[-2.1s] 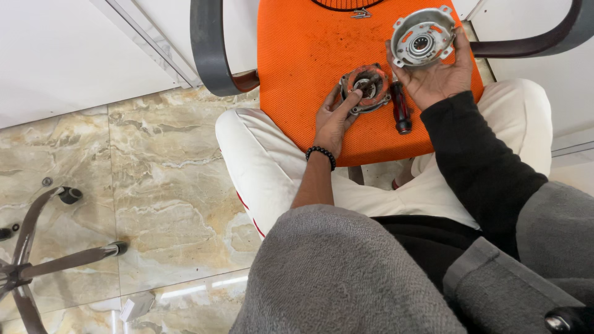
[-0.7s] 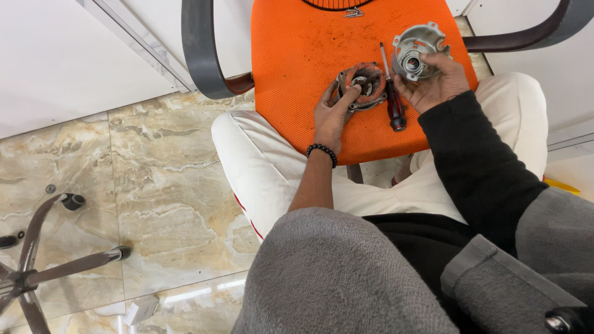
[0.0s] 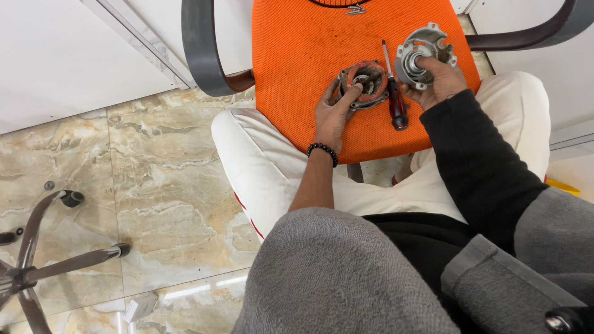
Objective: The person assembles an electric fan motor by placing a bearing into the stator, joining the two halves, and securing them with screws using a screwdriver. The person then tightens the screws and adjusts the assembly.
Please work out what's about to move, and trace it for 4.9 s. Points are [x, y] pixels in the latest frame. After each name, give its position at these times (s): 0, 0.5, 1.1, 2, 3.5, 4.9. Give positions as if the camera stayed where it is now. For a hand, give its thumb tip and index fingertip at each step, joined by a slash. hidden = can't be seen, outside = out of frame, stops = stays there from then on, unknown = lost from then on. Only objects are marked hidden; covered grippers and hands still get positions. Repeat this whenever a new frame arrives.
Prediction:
silver bearing retainer ring: [417, 62] [414, 60] [415, 52] [424, 58] [431, 72] [418, 97]
dark flat washer: hidden hidden hidden hidden [422, 56] [403, 47]
right hand: [419, 59]/[414, 56] [420, 64]/[413, 56] [429, 45]/[425, 45] [425, 65]/[440, 47] [430, 88]/[441, 62] [412, 44]/[410, 48]

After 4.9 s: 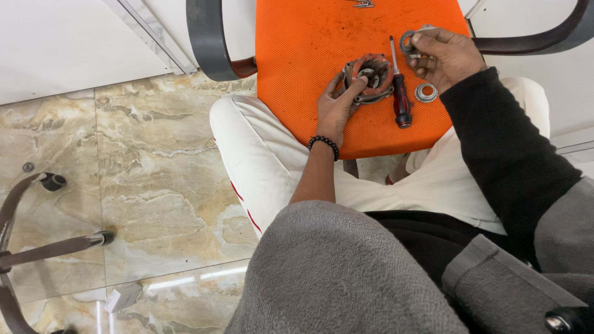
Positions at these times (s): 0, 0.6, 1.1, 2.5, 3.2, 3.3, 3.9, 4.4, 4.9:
silver bearing retainer ring: [426, 92] [426, 92] [426, 92] hidden hidden hidden [424, 90] [432, 82] [385, 62]
dark flat washer: [409, 43] [395, 50] [387, 56] [371, 75] [370, 72] [370, 72] stops
right hand: [419, 40]/[416, 43] [407, 49]/[403, 50] [397, 55]/[396, 55] [384, 77]/[388, 70] [373, 82]/[377, 67] [372, 81]/[377, 68] [427, 96]/[433, 82] [436, 81]/[433, 78] [398, 51]/[398, 52]

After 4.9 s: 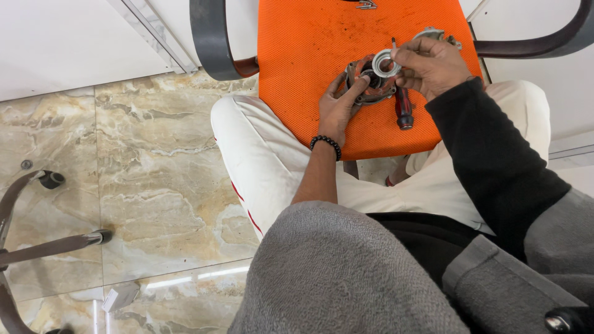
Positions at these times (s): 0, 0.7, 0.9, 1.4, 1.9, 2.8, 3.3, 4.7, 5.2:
silver motor end cover: [434, 39] [434, 39] [434, 39] [434, 39] [434, 39] [434, 39] [431, 50] [433, 58] [388, 54]
silver bearing retainer ring: [386, 63] [378, 73] [377, 74] [372, 75] [372, 76] [374, 74] [373, 72] [374, 72] hidden
right hand: [399, 53]/[399, 54] [391, 68]/[392, 63] [389, 70]/[392, 60] [382, 85]/[390, 65] [388, 79]/[394, 61] [381, 76]/[391, 54] [440, 61]/[450, 66] [454, 57]/[438, 38] [371, 91]/[400, 18]

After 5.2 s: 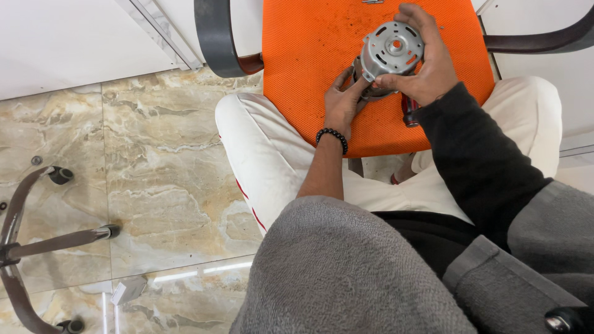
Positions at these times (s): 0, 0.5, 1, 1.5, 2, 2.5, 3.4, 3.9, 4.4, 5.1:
silver motor end cover: [393, 50] [392, 54] [387, 61] stops
left hand: [370, 74]/[353, 72] [368, 74]/[352, 71] [368, 75]/[353, 70] [364, 82]/[353, 71] [359, 85]/[353, 71] [357, 85]/[355, 70] [356, 64]/[360, 66] [353, 58]/[364, 69] [357, 58]/[364, 66] [353, 70]/[357, 63]
right hand: [375, 88]/[406, 13] [376, 85]/[409, 22] [372, 87]/[401, 27] [376, 96]/[392, 35] [379, 99]/[391, 39] [380, 98]/[386, 39] [381, 97]/[385, 40] [383, 98]/[386, 39] [379, 97]/[386, 40] [380, 92]/[388, 37]

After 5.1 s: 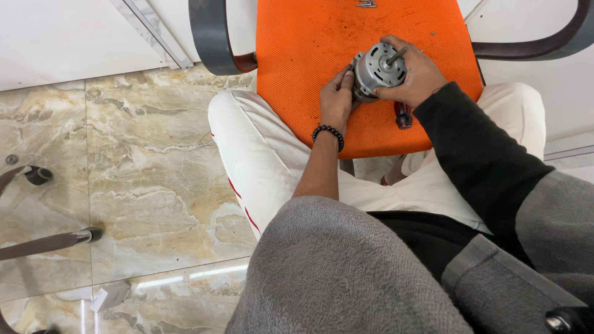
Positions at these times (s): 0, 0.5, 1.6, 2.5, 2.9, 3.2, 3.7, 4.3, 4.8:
silver motor end cover: [381, 68] [381, 66] [381, 69] [377, 66] [371, 59] [370, 61] [372, 62] [373, 64] [370, 59]
motor stator housing with copper windings and shaft: [360, 86] [359, 86] [358, 73] [353, 60] [352, 53] [352, 55] [350, 58] stops
left hand: [349, 72]/[353, 66] [349, 72]/[354, 66] [373, 72]/[353, 68] [377, 66]/[346, 48] [380, 71]/[344, 32] [380, 75]/[332, 38] [373, 88]/[322, 58] [367, 98]/[335, 74] [355, 79]/[333, 53]
right hand: [376, 94]/[385, 40] [376, 93]/[388, 38] [373, 99]/[389, 41] [383, 107]/[406, 64] [397, 99]/[406, 66] [393, 89]/[401, 67] [395, 74]/[396, 67] [395, 67]/[394, 63] [383, 74]/[386, 55]

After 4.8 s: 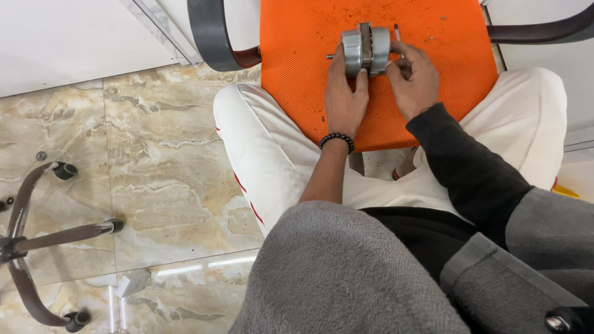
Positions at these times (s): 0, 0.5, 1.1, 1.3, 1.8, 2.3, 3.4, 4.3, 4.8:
small silver screw: hidden hidden hidden hidden hidden hidden hidden [433, 18] [390, 44]
left hand: [362, 71]/[340, 45] [364, 66]/[349, 49] [360, 68]/[347, 53] [355, 67]/[345, 55] [349, 75]/[345, 74] [313, 49]/[327, 74] [321, 59]/[321, 73] [334, 53]/[337, 53] [367, 59]/[364, 59]
right hand: [392, 66]/[395, 45] [386, 59]/[391, 52] [384, 59]/[393, 55] [392, 58]/[393, 52] [399, 67]/[392, 60] outside [392, 1]/[393, 1] [441, 13]/[438, 14] [392, 44]/[400, 46]

